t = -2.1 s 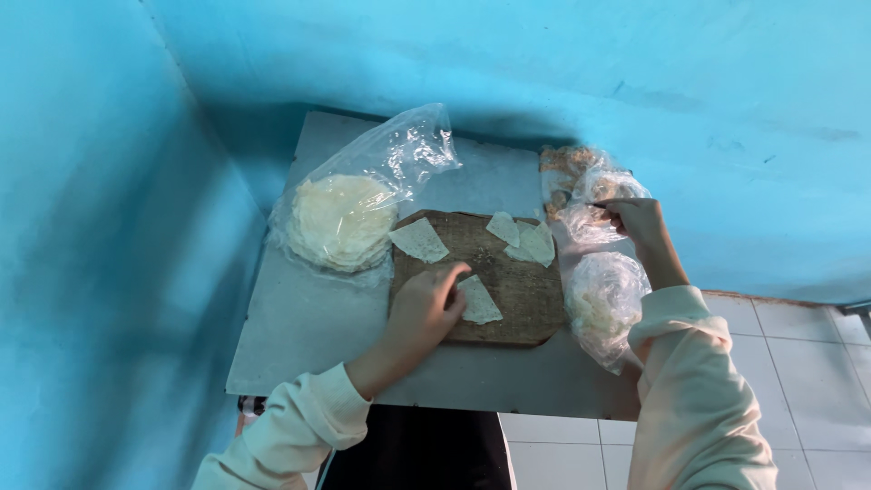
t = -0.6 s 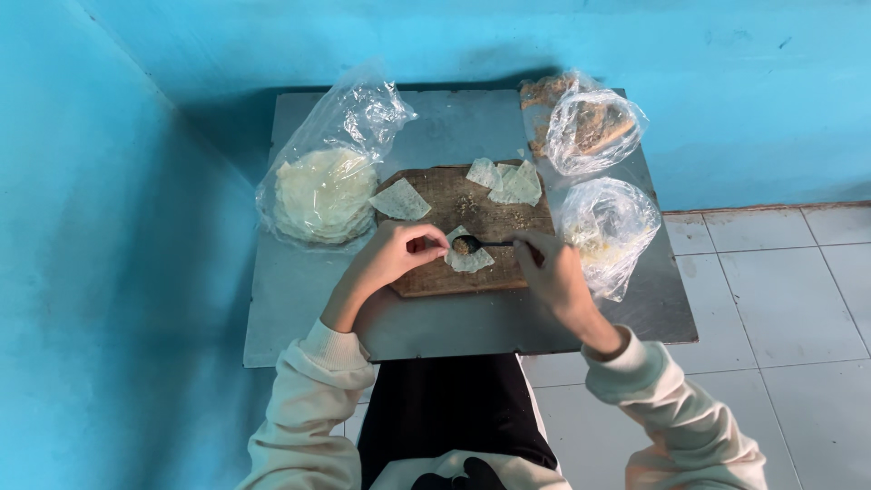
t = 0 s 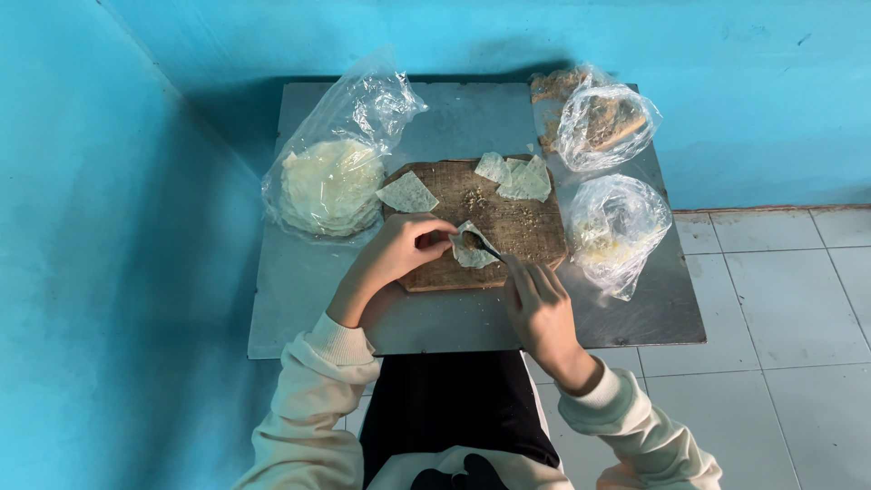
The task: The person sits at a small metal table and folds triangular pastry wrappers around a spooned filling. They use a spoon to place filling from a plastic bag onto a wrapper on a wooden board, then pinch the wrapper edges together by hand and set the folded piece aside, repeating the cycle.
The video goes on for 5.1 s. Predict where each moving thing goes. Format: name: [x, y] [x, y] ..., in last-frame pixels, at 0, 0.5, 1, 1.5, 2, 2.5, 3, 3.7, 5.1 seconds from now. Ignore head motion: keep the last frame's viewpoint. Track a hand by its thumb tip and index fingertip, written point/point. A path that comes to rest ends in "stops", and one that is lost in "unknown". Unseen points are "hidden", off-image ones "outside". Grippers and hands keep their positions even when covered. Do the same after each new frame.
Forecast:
small black spoon: [487, 250] [485, 253] [487, 254] [613, 139] [599, 150] stops
left hand: [447, 248]/[455, 231] [451, 249]/[454, 237] [450, 248]/[456, 237] [457, 246]/[463, 239] [460, 253]/[461, 243] [458, 259]/[461, 255] [461, 259]/[463, 252] [461, 256]/[469, 241] [471, 271]/[461, 256]
right hand: [513, 277]/[509, 252] [505, 292]/[507, 261] [508, 295]/[505, 261] [627, 149]/[621, 150] [584, 167]/[598, 144] [510, 290]/[503, 267] [505, 280]/[500, 259] [490, 273]/[485, 253] [492, 261]/[490, 246]

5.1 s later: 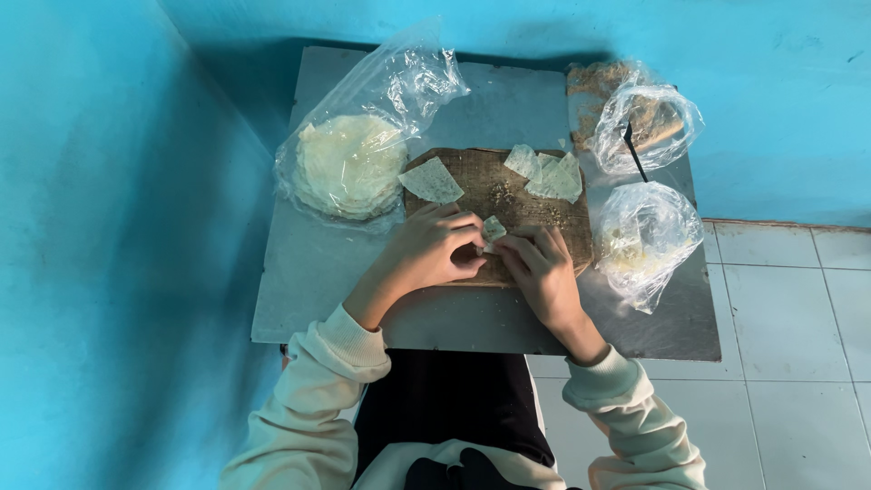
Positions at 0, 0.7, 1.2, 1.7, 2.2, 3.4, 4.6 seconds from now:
left hand: [482, 263]/[473, 248] [477, 246]/[472, 238] [473, 245]/[479, 240] [479, 250]/[476, 242] [477, 250]/[473, 243] [478, 248]/[476, 240] [483, 243]/[478, 236]

